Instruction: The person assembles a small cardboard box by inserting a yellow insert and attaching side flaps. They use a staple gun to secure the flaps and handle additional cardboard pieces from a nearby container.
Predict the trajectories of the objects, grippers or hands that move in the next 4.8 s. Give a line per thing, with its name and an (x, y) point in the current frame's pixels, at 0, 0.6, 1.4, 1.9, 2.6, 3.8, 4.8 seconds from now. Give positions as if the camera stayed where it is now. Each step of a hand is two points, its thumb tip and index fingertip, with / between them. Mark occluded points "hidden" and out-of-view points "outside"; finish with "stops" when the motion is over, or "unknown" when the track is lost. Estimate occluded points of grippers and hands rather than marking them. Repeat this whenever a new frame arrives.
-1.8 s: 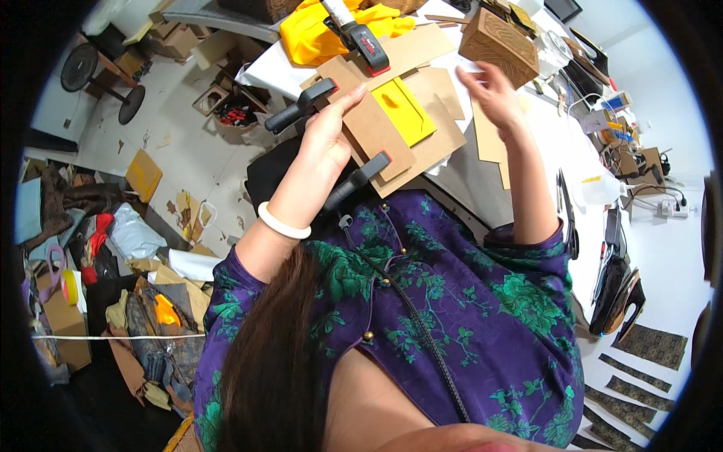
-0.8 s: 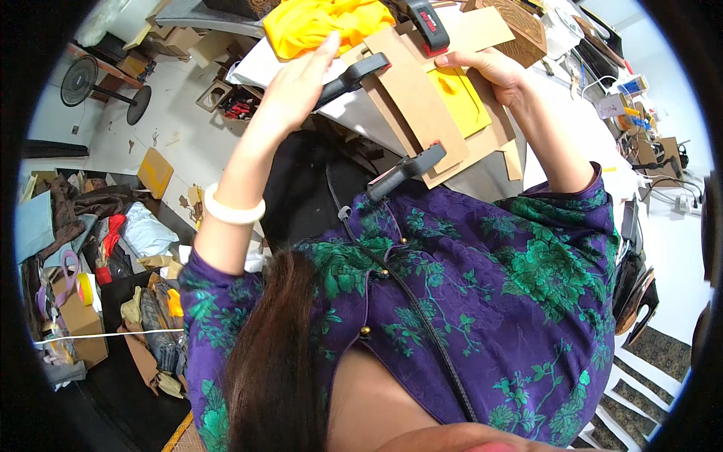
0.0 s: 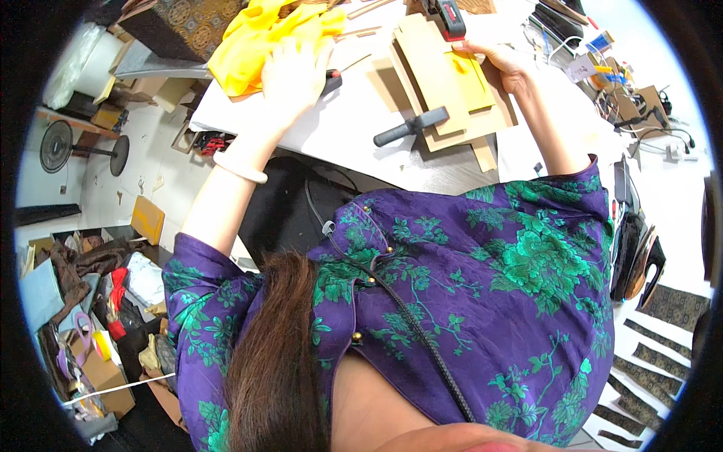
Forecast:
clamped cardboard assembly with yellow insert: (461, 81) (469, 70) (444, 88) (434, 91) (426, 95) (244, 174) (273, 268)
black spring clamp with red tips: (329, 82) (290, 101) (290, 101) (290, 101) (290, 101) (290, 101) (231, 117)
black spring clamp with red tips: (411, 127) (386, 117) (378, 152) stops
long brown cardboard strip: (430, 73) (443, 60) (410, 66) (394, 56) (385, 51) (188, 150) (265, 214)
left hand: (328, 59)/(326, 42) (358, 114)/(358, 96) (420, 75)/(360, 11) (407, 64)/(355, 7) (393, 53)/(329, 18) (211, 146)/(206, 135) (275, 236)/(258, 188)
right hand: (457, 49)/(453, 51) (472, 38)/(468, 41) (441, 49)/(441, 44) (432, 52)/(433, 46) (425, 54)/(426, 50) (386, 67)/(383, 55) (241, 92)/(218, 47)

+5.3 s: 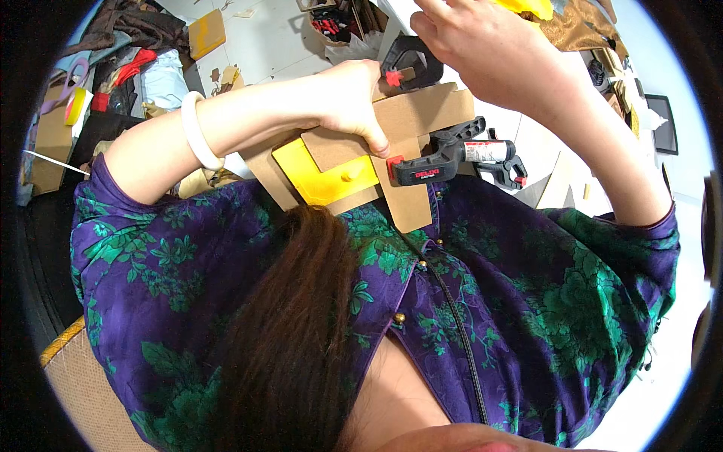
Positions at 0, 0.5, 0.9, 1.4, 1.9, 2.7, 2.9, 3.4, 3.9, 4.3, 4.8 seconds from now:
clamped cardboard assembly with yellow insert: (333, 167) (338, 164) (339, 165) (342, 169) (336, 170) (339, 148) (306, 103) (394, 29) outside outside outside
black spring clamp with red tips: (411, 61) (444, 43) (418, 93) (427, 106) (416, 78) (358, 45) (247, 7) (274, 28) (308, 22) (300, 28) (304, 34)
black spring clamp with red tips: (505, 173) (505, 173) (505, 173) (505, 173) (505, 173) (505, 173) (505, 173) (528, 122) (514, 120) (428, 85) (419, 62)
long brown cardboard strip: (384, 124) (391, 124) (392, 126) (397, 133) (393, 133) (368, 108) (294, 37) (342, 9) outside outside outside
left hand: (377, 154)/(381, 105) (385, 158)/(392, 74) (389, 156)/(397, 81) (393, 157)/(391, 87) (391, 164)/(409, 111) (392, 140)/(389, 86) (294, 56)/(291, 34) outside outside outside outside
right hand: (456, 51)/(444, 24) (454, 20)/(464, 14) (421, 56)/(437, 44) (413, 64)/(421, 51) (410, 37)/(388, 38) outside (521, 85)/(531, 52) (521, 140)/(548, 102) (507, 140)/(521, 131) (409, 102)/(422, 101) (399, 81)/(408, 97)

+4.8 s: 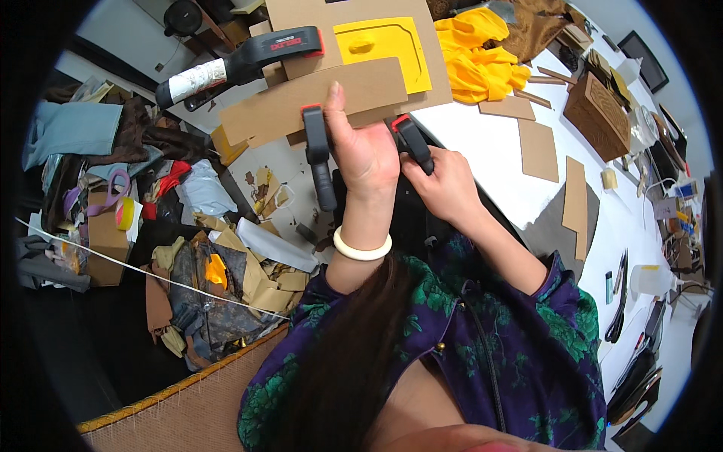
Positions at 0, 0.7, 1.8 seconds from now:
clamped cardboard assembly with yellow insert: (371, 62) (392, 72) (403, 163)
black spring clamp with red tips: (319, 156) (324, 153) (300, 160)
black spring clamp with red tips: (413, 144) (404, 131) (350, 210)
long brown cardboard strip: (314, 101) (334, 102) (347, 138)
rectangular cardboard piece: (539, 150) (539, 150) (471, 155)
left hand: (332, 88)/(339, 65) (336, 96)/(358, 80) (354, 154)/(356, 151)
right hand: (405, 162)/(418, 171) (393, 158)/(411, 167) (486, 155)/(488, 133)

